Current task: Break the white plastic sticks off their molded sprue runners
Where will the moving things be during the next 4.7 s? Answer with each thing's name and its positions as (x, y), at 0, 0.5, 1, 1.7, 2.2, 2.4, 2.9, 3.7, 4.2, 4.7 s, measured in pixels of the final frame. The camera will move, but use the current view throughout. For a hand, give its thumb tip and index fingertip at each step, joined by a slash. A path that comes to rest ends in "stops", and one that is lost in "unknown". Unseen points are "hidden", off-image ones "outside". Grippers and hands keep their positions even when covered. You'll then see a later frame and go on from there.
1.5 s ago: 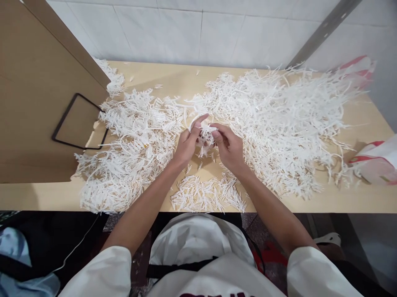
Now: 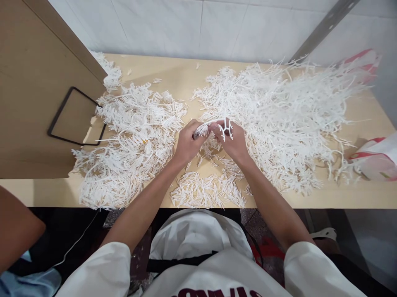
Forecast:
white plastic sprue with sticks: (213, 127) (216, 129) (208, 124) (212, 127) (207, 124) (209, 126) (203, 125) stops
left hand: (212, 129)/(209, 133) (210, 136)/(206, 137) (205, 125)/(202, 131) (211, 127)/(208, 131) (205, 126)/(204, 126) (203, 131)/(205, 129) (202, 126)/(202, 127) (203, 128)/(204, 126) (209, 126)/(206, 125) (207, 125)/(205, 124)
right hand: (212, 125)/(213, 129) (211, 129)/(212, 136) (210, 128)/(210, 132) (208, 130)/(216, 142) (205, 129)/(207, 131) (206, 130)/(209, 136) (207, 133)/(209, 134) (207, 134)/(210, 142) (212, 130)/(210, 128) (210, 131)/(211, 133)

